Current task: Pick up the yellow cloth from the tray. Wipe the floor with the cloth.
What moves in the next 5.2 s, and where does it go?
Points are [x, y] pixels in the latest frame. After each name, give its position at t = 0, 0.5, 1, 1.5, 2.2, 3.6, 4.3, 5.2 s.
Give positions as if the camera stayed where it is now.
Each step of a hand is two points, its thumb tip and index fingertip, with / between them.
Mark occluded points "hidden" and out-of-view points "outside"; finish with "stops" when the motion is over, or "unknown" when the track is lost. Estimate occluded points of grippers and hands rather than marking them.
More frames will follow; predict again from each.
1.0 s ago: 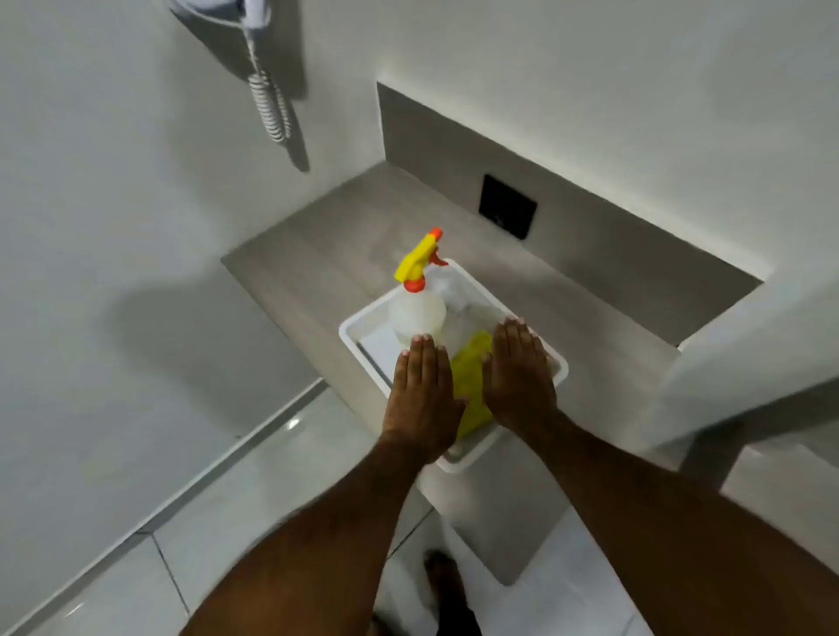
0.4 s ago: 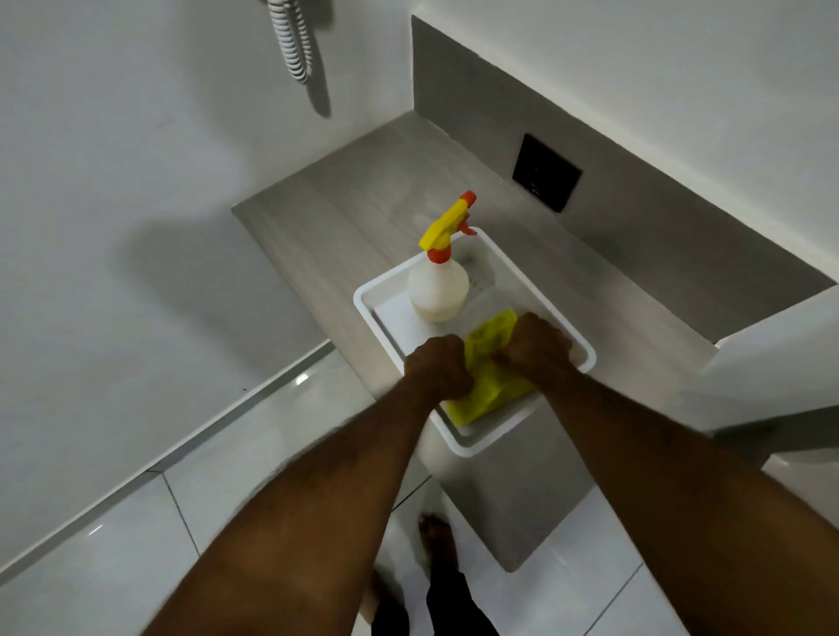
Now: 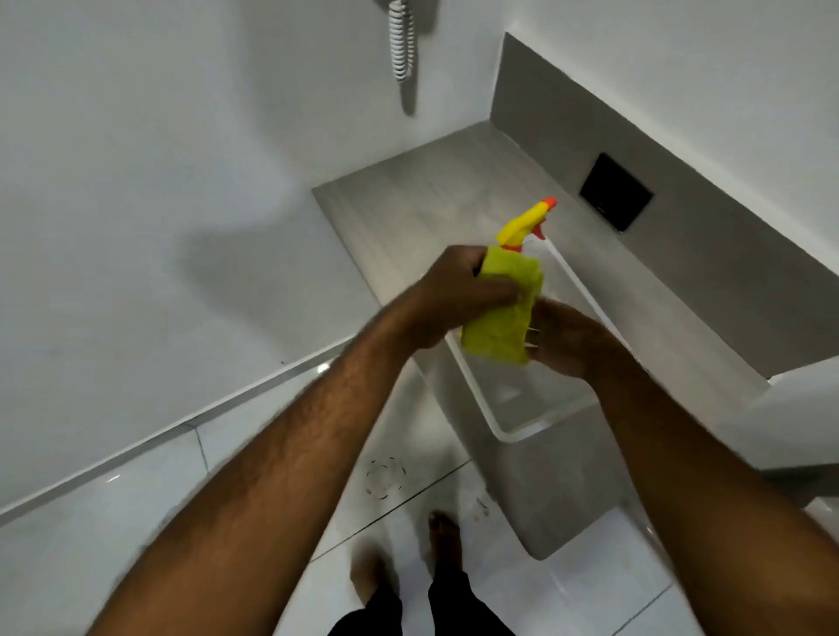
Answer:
yellow cloth: [502, 306] [292, 389] [371, 483] [385, 486] [359, 483] [376, 466] [357, 486] [395, 449]
left hand: [512, 295]/[513, 282] [246, 398]/[246, 393] [349, 493]/[341, 495] [366, 500]/[356, 489] [338, 515]/[318, 467] [347, 514]/[315, 471] stops
right hand: [522, 300]/[503, 304] [322, 372]/[313, 356] [378, 473]/[380, 465] [397, 470]/[399, 466] [353, 500]/[349, 477] [364, 480]/[368, 460] [348, 506]/[342, 485] [390, 462]/[388, 445]

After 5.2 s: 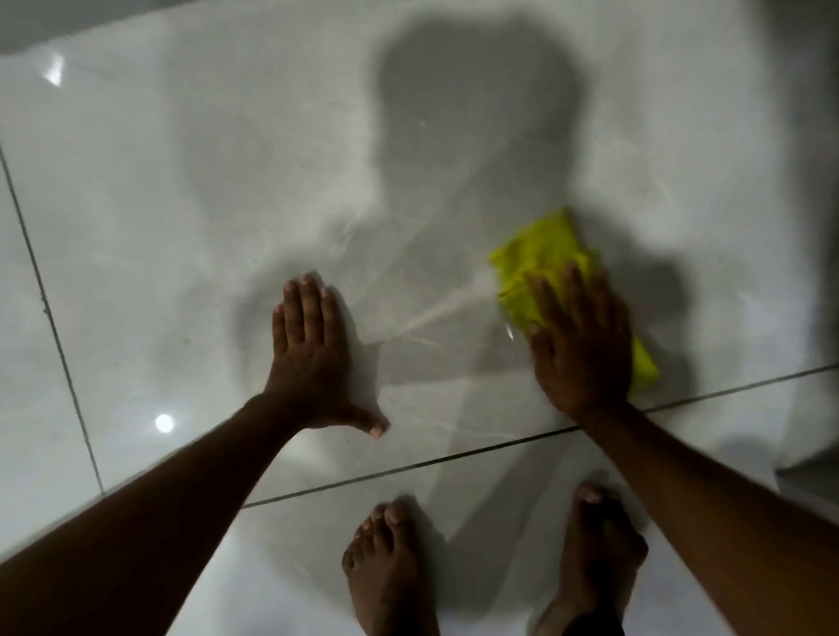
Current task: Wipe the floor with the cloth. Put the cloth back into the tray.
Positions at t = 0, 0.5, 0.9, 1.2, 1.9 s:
yellow cloth: [564, 291] [459, 400] [526, 434] hidden hidden
left hand: [396, 430]/[324, 289] [395, 426]/[323, 300] [429, 471]/[387, 338] unknown
right hand: [537, 321]/[545, 276] [492, 424]/[505, 366] [566, 453]/[574, 442] unknown

